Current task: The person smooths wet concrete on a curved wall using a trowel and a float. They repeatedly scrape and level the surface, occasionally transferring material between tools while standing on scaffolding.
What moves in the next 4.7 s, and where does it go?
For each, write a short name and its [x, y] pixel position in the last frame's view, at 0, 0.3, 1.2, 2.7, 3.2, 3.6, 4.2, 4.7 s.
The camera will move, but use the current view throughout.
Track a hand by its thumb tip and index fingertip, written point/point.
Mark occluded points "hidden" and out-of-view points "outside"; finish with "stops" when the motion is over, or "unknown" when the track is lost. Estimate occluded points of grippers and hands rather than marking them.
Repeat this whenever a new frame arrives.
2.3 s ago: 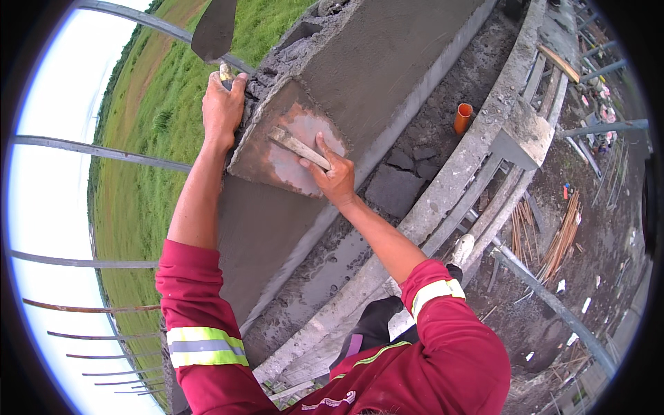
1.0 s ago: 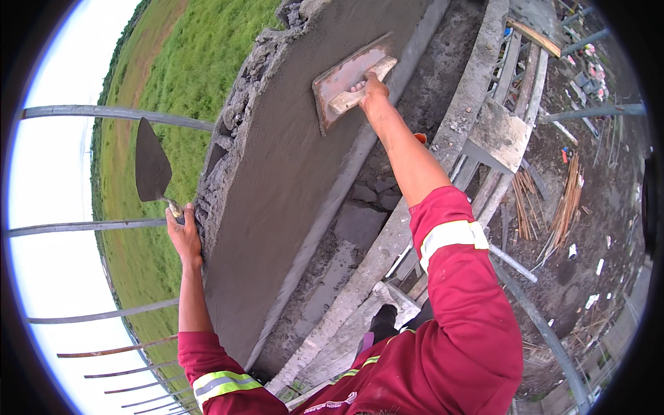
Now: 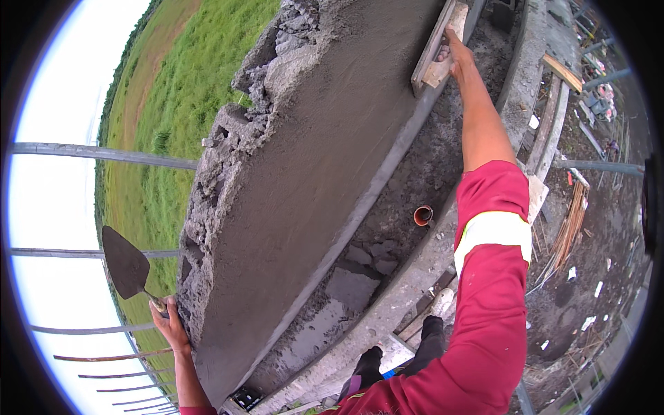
pointed metal trowel: [132, 272] [133, 271] [132, 257] [132, 252] [139, 246] [143, 244] [138, 246] [139, 249]
rectangular wooden float: [439, 44] [440, 33] [286, 204] [298, 266] [302, 163] [366, 121] [284, 294] [291, 152]
left hand: [167, 301]/[160, 296] [169, 300]/[166, 297] [172, 286]/[168, 286] [170, 279]/[164, 273] [175, 281]/[166, 271] [178, 278]/[168, 268] [176, 280]/[169, 272] [175, 282]/[170, 277]
right hand: [445, 26]/[440, 38] [444, 7]/[438, 17] [296, 227]/[307, 207] [311, 260]/[303, 270] [325, 141]/[316, 150] [388, 91]/[356, 111] [299, 285]/[290, 289] [327, 150]/[317, 147]

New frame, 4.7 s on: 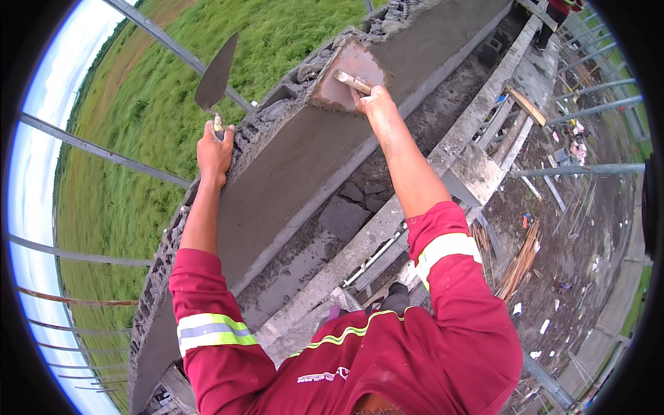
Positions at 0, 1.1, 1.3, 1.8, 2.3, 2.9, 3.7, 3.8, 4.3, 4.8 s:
pointed metal trowel: [215, 85] [206, 106] [217, 119] [217, 108] [207, 80] [199, 88] outside outside outside outside
rectangular wooden float: [350, 78] [389, 96] [346, 124] [229, 255] [429, 224] [537, 248] [516, 124] [513, 123] [468, 93] [461, 65]
left hand: [231, 126]/[220, 127] [229, 130]/[218, 135] [232, 126]/[220, 129] [232, 117]/[216, 115] [222, 119]/[207, 118] [213, 126]/[193, 122] [337, 3]/[322, 12] outside outside outside
right hand: [374, 83]/[367, 80] [387, 107]/[388, 102] [346, 141]/[350, 131] [242, 269]/[243, 245] [428, 232]/[419, 221] [541, 256]/[532, 243] [522, 127]/[513, 122] [517, 123]/[508, 119] [475, 89]/[464, 88] [465, 61]/[457, 64]

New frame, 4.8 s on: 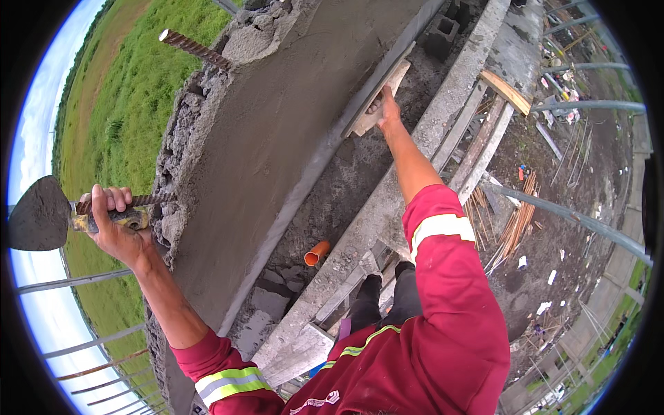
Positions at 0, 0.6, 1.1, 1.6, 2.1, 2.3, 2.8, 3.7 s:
pointed metal trowel: [55, 214] [52, 215] [52, 212] [47, 200] [48, 192] [51, 195] [53, 204] [50, 198]
rectangular wooden float: [380, 91] [357, 56] [284, 96] [210, 196] [220, 282] [309, 188] [377, 78] [256, 149]
left hand: [97, 191]/[96, 198] [94, 194]/[93, 197] [98, 176]/[98, 182] [94, 158]/[92, 161] [98, 155]/[98, 160] [98, 162]/[97, 164] [95, 181]/[93, 181] [95, 158]/[94, 167]
right hand: [386, 83]/[374, 91] [363, 47]/[360, 61] [287, 100]/[297, 97] [222, 216]/[240, 188] [232, 292]/[235, 270] [302, 205]/[300, 196] [371, 84]/[373, 77] [277, 165]/[288, 138]

